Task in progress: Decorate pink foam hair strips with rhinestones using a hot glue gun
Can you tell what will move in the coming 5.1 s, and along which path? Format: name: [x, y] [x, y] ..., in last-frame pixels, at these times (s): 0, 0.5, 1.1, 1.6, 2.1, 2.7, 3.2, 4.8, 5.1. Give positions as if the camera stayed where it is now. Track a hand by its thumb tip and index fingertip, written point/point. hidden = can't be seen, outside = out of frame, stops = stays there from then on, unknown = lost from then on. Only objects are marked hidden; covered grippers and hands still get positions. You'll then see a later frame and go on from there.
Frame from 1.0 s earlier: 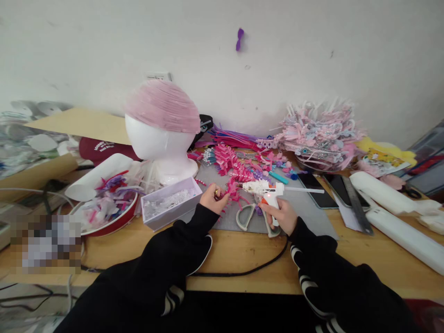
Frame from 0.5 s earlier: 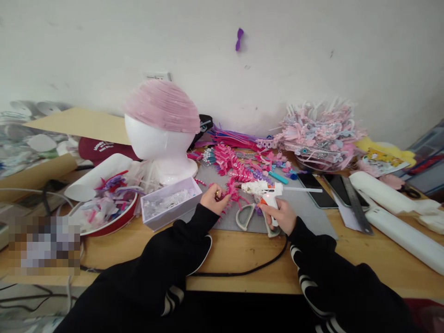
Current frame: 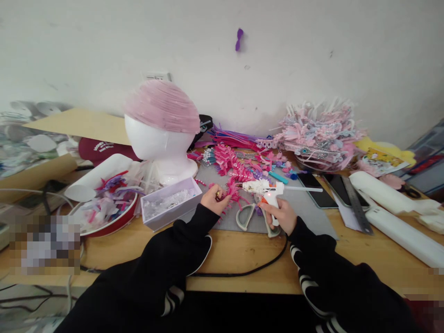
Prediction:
white hot glue gun: [268, 191] [268, 191] [268, 192] [268, 193] [268, 193] [275, 188] [290, 192] [293, 196] [293, 196]
left hand: [230, 196]/[217, 198] [228, 194]/[216, 198] [228, 194]/[217, 198] [228, 194]/[216, 198] [227, 194]/[216, 197] [228, 192]/[215, 196] [236, 197]/[222, 198] [231, 188]/[223, 194] [231, 192]/[226, 194]
right hand: [260, 204]/[268, 215] [260, 205]/[268, 216] [260, 204]/[269, 216] [260, 205]/[267, 214] [261, 205]/[268, 216] [266, 198]/[269, 206] [285, 193]/[293, 208] [251, 177]/[251, 181] [247, 182]/[247, 184]

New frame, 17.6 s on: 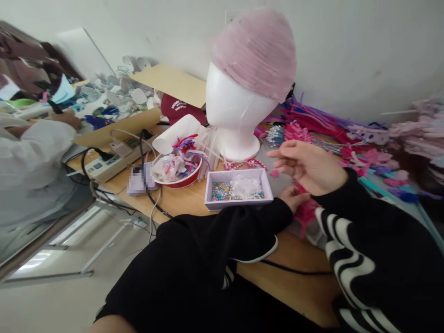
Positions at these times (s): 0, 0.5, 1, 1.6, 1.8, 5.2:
white hot glue gun: hidden [406, 232] [403, 233] [398, 234] [399, 235] [371, 219]
right hand: [280, 155]/[280, 155] [422, 228]/[435, 264] unknown

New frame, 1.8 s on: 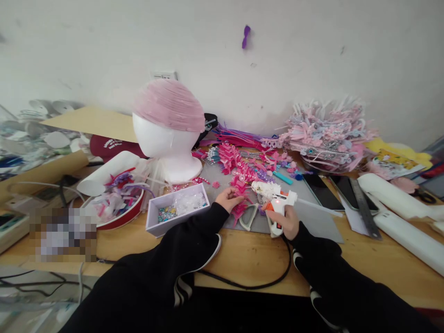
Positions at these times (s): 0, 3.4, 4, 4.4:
white hot glue gun: [276, 198] [257, 193] [257, 193] [272, 190]
right hand: [268, 211]/[263, 211] [174, 224]/[167, 227] [166, 219]/[166, 213] [245, 196]/[248, 193]

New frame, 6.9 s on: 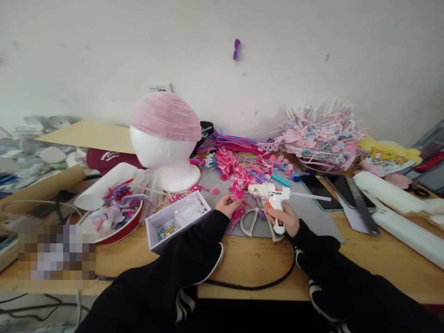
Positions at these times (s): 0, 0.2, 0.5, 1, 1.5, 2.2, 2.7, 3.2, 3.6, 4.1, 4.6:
white hot glue gun: [273, 197] [273, 197] [272, 197] [275, 195] [300, 202] stops
right hand: [268, 209]/[266, 215] [267, 209]/[269, 216] [266, 209]/[270, 218] [268, 207]/[268, 212] [293, 206]/[305, 224] [249, 198]/[253, 197] [249, 204]/[251, 199] [252, 197]/[254, 195] [253, 196]/[255, 196] [252, 197]/[254, 197] [252, 197]/[256, 190]

